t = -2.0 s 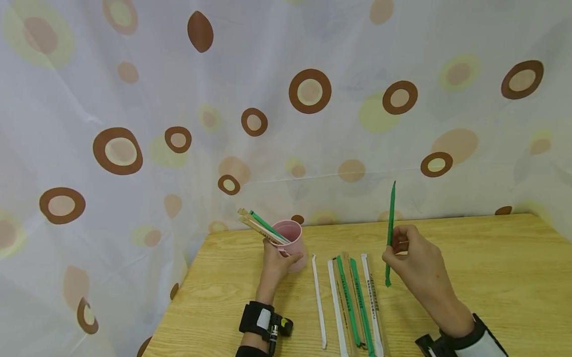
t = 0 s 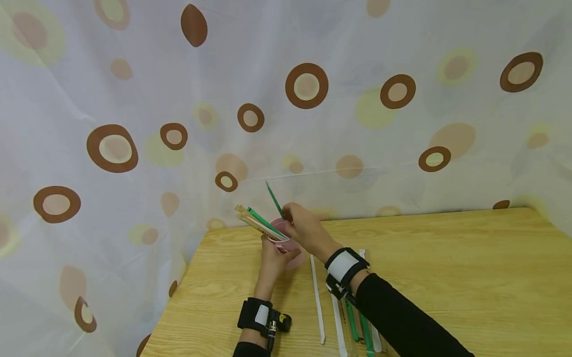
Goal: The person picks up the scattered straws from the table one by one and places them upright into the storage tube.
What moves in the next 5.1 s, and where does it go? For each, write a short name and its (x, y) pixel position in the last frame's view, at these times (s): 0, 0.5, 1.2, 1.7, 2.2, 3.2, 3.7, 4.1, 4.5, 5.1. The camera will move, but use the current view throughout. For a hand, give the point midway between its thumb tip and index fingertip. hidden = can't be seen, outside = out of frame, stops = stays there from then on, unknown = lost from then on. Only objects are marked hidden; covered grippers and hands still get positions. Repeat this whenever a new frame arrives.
green wrapped straw: (280, 210) (265, 222) (260, 231) stops
brown wrapped straw: (375, 299) (375, 299) (375, 299) (375, 299) (373, 298) (379, 296) (378, 296) (379, 292) (382, 280) (375, 243)
right hand: (290, 216) (281, 230) (316, 229) (369, 261) (381, 288) (378, 288) (378, 288) (380, 286) (380, 264) (379, 243)

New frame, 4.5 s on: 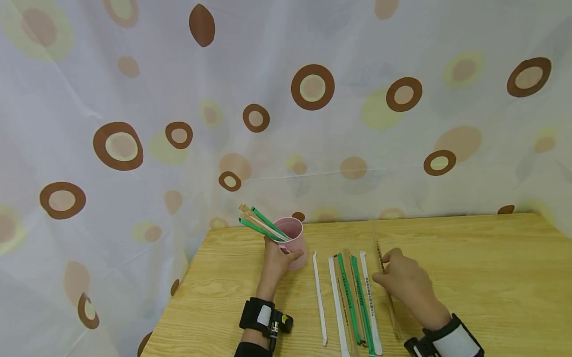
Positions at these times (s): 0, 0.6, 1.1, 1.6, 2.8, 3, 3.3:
brown wrapped straw: (386, 283) (380, 245) (379, 243) (375, 242) (298, 213) (282, 215) hidden
right hand: (383, 266) (383, 246) (383, 244) (380, 245) (305, 218) (290, 219) unknown

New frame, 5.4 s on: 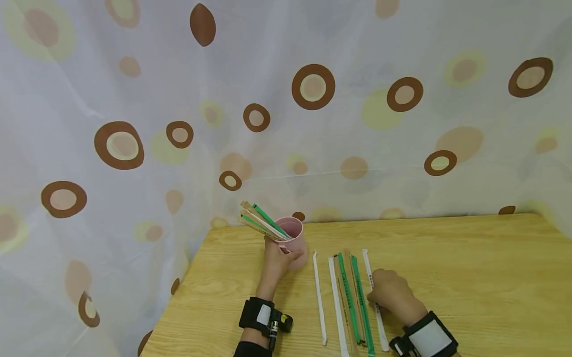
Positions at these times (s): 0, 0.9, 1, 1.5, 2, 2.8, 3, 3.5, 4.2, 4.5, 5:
white wrapped straw with print: (375, 299) (374, 286) (373, 282) (371, 263) (373, 244) (375, 234) (375, 234) (360, 235) (294, 206) (279, 216) (268, 225)
right hand: (378, 290) (376, 277) (375, 275) (374, 258) (376, 245) (377, 238) (376, 238) (359, 238) (299, 208) (288, 220) (284, 232)

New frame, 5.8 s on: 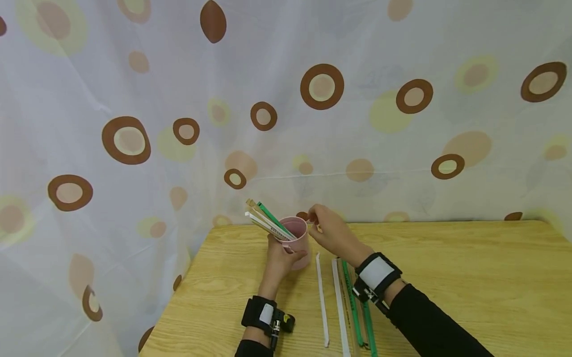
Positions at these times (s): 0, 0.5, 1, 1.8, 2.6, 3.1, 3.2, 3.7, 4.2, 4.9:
green wrapped straw: (367, 319) (367, 319) (368, 307) (369, 307) (370, 296) (373, 281) (373, 275) (373, 251) (376, 241) (363, 238)
right hand: (316, 222) (359, 267) (372, 293) (368, 295) (371, 289) (372, 269) (372, 265) (375, 248) (379, 241) (363, 239)

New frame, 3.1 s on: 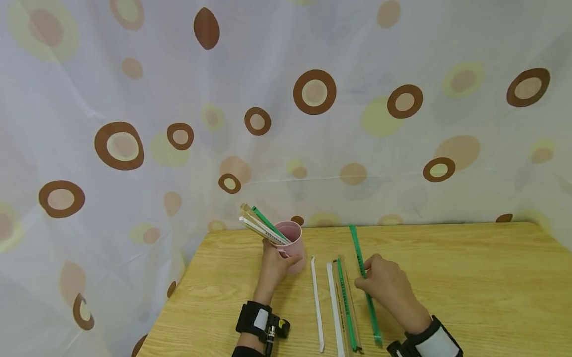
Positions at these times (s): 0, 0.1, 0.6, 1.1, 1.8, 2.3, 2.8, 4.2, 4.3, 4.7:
green wrapped straw: (366, 284) (365, 277) (365, 253) (368, 243) (355, 241) (297, 209) (276, 221) (264, 229) stops
right hand: (366, 272) (366, 267) (368, 251) (372, 243) (356, 241) (303, 211) (287, 226) (298, 223) (305, 222) unknown

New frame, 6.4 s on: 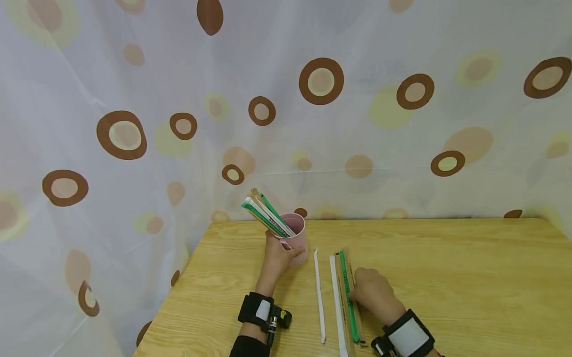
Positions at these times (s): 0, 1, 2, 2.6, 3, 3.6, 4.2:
brown wrapped straw: (354, 295) (361, 259) (377, 228) (376, 229) (368, 231) (333, 210) (286, 207)
right hand: (359, 290) (364, 255) (378, 236) (377, 236) (369, 238) (334, 219) (295, 215)

